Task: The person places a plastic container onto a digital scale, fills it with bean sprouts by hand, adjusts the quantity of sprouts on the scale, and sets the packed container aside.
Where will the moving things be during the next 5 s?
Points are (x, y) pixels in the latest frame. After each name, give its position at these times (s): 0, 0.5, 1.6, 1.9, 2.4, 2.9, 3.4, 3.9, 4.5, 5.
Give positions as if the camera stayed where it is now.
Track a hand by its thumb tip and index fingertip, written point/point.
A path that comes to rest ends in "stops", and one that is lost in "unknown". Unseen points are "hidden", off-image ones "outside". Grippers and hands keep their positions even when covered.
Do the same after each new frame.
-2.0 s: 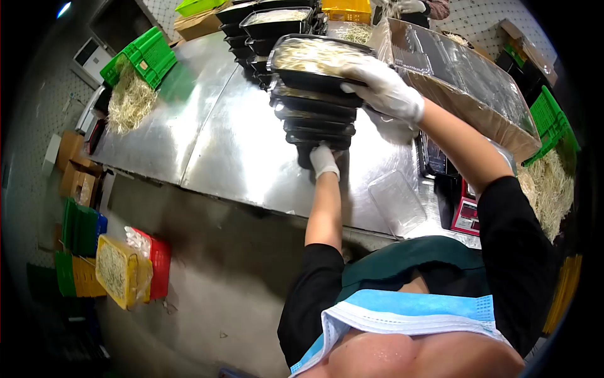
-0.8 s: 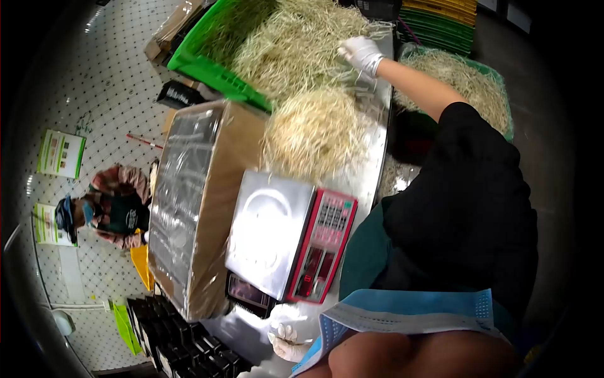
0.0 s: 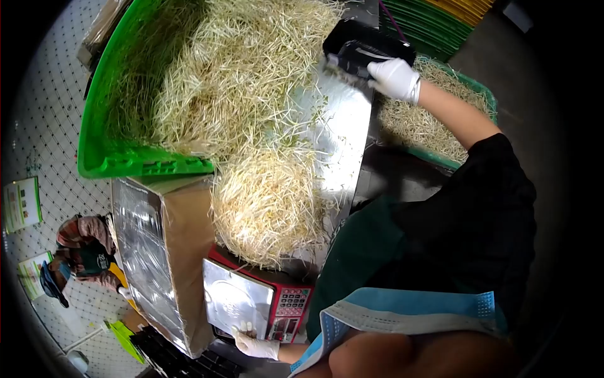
stack of empty black trays: (366, 51) (326, 71) stops
heap of bean sprouts: (269, 205) (269, 205) (261, 221) (256, 225) (259, 219) (265, 217) (265, 234) (268, 216) (267, 204) (265, 219)
left hand: (236, 333)/(233, 327) (245, 336)/(241, 330) (249, 349)/(234, 354) (300, 302)/(294, 298) (276, 221)/(251, 215) (305, 223)/(286, 210) (307, 237)/(290, 222) (290, 233)/(276, 225) (279, 218)/(265, 210) (282, 233)/(266, 228)
right hand: (370, 80)/(377, 73) (323, 59)/(334, 47) (265, 254)/(235, 236) (260, 248)/(228, 236) (270, 237)/(233, 221) (254, 233)/(231, 223) (226, 231)/(212, 219) (271, 222)/(237, 220) (291, 195)/(266, 189) (258, 200)/(224, 192)

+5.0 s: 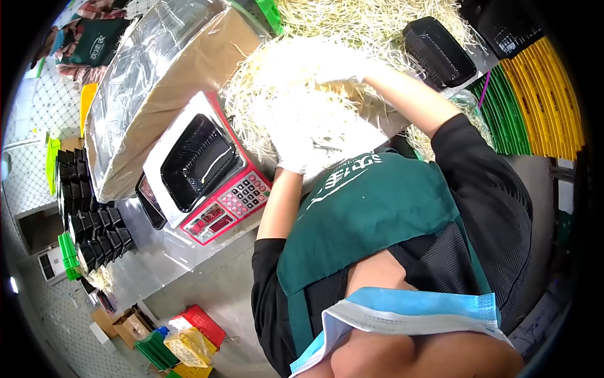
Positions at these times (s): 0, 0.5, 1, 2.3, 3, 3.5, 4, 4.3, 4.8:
black plastic tray: (202, 163) (202, 163) (202, 163) (211, 161) (233, 136) (200, 165) (202, 161) (201, 162) (191, 169)
heap of bean sprouts: (302, 94) (288, 102) (270, 105) (287, 97) (231, 133) (214, 142) stops
left hand: (300, 122)/(289, 106) (288, 132)/(277, 129) (215, 195)/(206, 180) (188, 198)/(188, 180) (210, 145)/(185, 130) (170, 171)/(160, 157) (215, 165)/(196, 141) (218, 168)/(194, 144) (212, 177)/(201, 153)
right hand: (323, 69)/(298, 40) (293, 132)/(268, 102) (291, 123)/(266, 76) (296, 117)/(294, 76) (217, 106)/(177, 102) (194, 181)/(184, 160) (233, 150)/(203, 126) (230, 130)/(199, 114) (253, 103)/(217, 97)

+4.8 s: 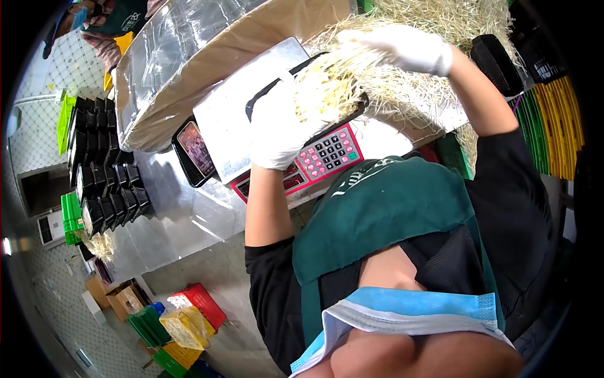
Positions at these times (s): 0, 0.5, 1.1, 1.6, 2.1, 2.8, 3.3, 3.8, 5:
black plastic tray: (306, 100) (308, 103) (296, 113) (296, 113) (294, 104) (294, 111) stops
clear plastic lid: hidden hidden hidden hidden hidden hidden (360, 156) (361, 163) (294, 109)
left hand: (333, 114)/(318, 87) (288, 135)/(247, 102) (293, 123)/(251, 92) (325, 133)/(294, 89) (316, 124)/(279, 86) (193, 177)/(189, 133) (318, 165)/(310, 135) (318, 180)/(322, 158) (242, 140)/(230, 127)
right hand: (377, 57)/(344, 39) (429, 112)/(443, 81) (321, 69)/(305, 41) (299, 113)/(290, 86) (275, 58)/(272, 40) (241, 64)/(231, 54) (379, 114)/(365, 97) (393, 121)/(379, 113) (332, 103)/(345, 103)

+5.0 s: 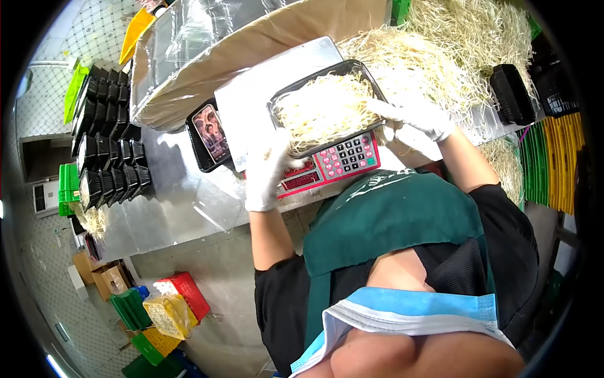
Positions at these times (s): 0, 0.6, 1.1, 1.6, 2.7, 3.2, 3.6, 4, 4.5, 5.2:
black plastic tray: (327, 109) (325, 111) (211, 165) (168, 210) stops
clear plastic lid: (327, 106) (326, 109) (211, 163) (166, 209) stops
black plastic tray: hidden hidden hidden (510, 89) (420, 90) (315, 80) stops
heap of bean sprouts: (406, 68) (406, 68) (406, 68) (406, 68) (406, 68) (396, 72) (387, 85) (404, 67) (410, 81) (412, 91)
left hand: (270, 128)/(258, 114) (361, 171)/(366, 162) (201, 181)/(198, 160) (169, 209)/(173, 212) (390, 93)/(385, 80) (273, 114)/(250, 111) (427, 108)/(417, 86) (411, 76)/(398, 67) (396, 77)/(387, 63) (420, 135)/(421, 124)
right hand: (366, 106)/(375, 109) (285, 45)/(294, 22) (345, 82)/(341, 46) (512, 90)/(529, 87) (441, 120)/(430, 104) (395, 92)/(370, 58) (398, 64)/(383, 19) (430, 36)/(403, 12) (443, 83)/(435, 56) (430, 90)/(411, 58)

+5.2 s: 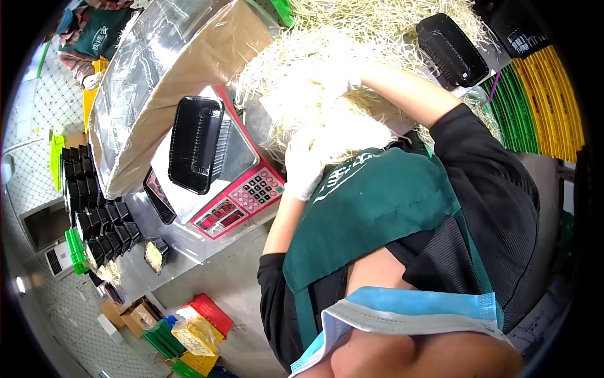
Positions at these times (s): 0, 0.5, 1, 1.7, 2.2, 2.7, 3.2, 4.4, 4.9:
black plastic tray: (196, 144) (196, 144) (196, 144) (196, 144) (196, 144) (196, 143) (210, 125) (199, 166) (212, 162)
heap of bean sprouts: (316, 94) (318, 76) (315, 74) (312, 85) (315, 82) (309, 78) (321, 77) (263, 99) (263, 99)
left hand: (323, 147)/(322, 135) (325, 112)/(306, 89) (305, 106)/(281, 90) (315, 166)/(311, 150) (348, 153)/(342, 138) (193, 178)/(165, 180) (195, 161)/(189, 152) (173, 179)/(161, 162) (228, 169)/(199, 141)
right hand: (315, 99)/(287, 71) (330, 96)/(319, 77) (325, 80)/(306, 61) (319, 86)/(291, 60) (308, 124)/(281, 82) (313, 108)/(289, 62) (316, 118)/(301, 78) (198, 179)/(183, 160) (235, 161)/(211, 138)

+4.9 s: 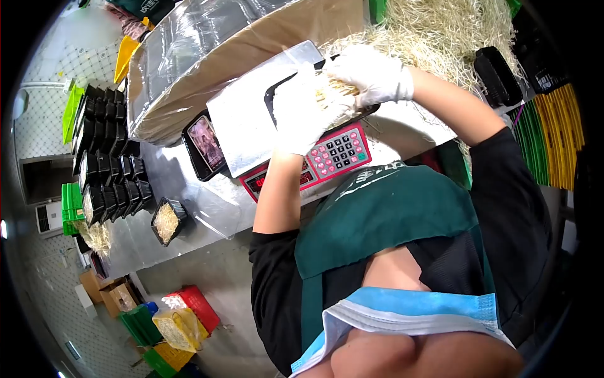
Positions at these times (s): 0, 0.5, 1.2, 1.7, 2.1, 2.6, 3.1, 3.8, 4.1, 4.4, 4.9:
black plastic tray: (321, 99) (336, 93) (324, 100) (319, 97) (315, 110) (313, 110) (311, 111) (316, 99) (316, 99) (316, 99) (313, 95)
left hand: (350, 105)/(318, 71) (338, 99)/(319, 71) (336, 118)/(293, 69) (324, 110)/(310, 77) (330, 128)/(303, 87) (332, 125)/(305, 84) (332, 127)/(300, 83) (200, 160)/(193, 141) (264, 115)/(249, 102) (336, 112)/(312, 79) (332, 112)/(302, 72)
right hand: (348, 104)/(332, 74) (456, 103)/(468, 90) (328, 97)/(305, 58) (380, 66)/(368, 58) (331, 55)/(335, 41) (271, 83)/(295, 79) (277, 78)/(282, 70) (397, 86)/(397, 55) (351, 49)/(357, 22) (325, 81)/(319, 49) (304, 44)/(301, 23)

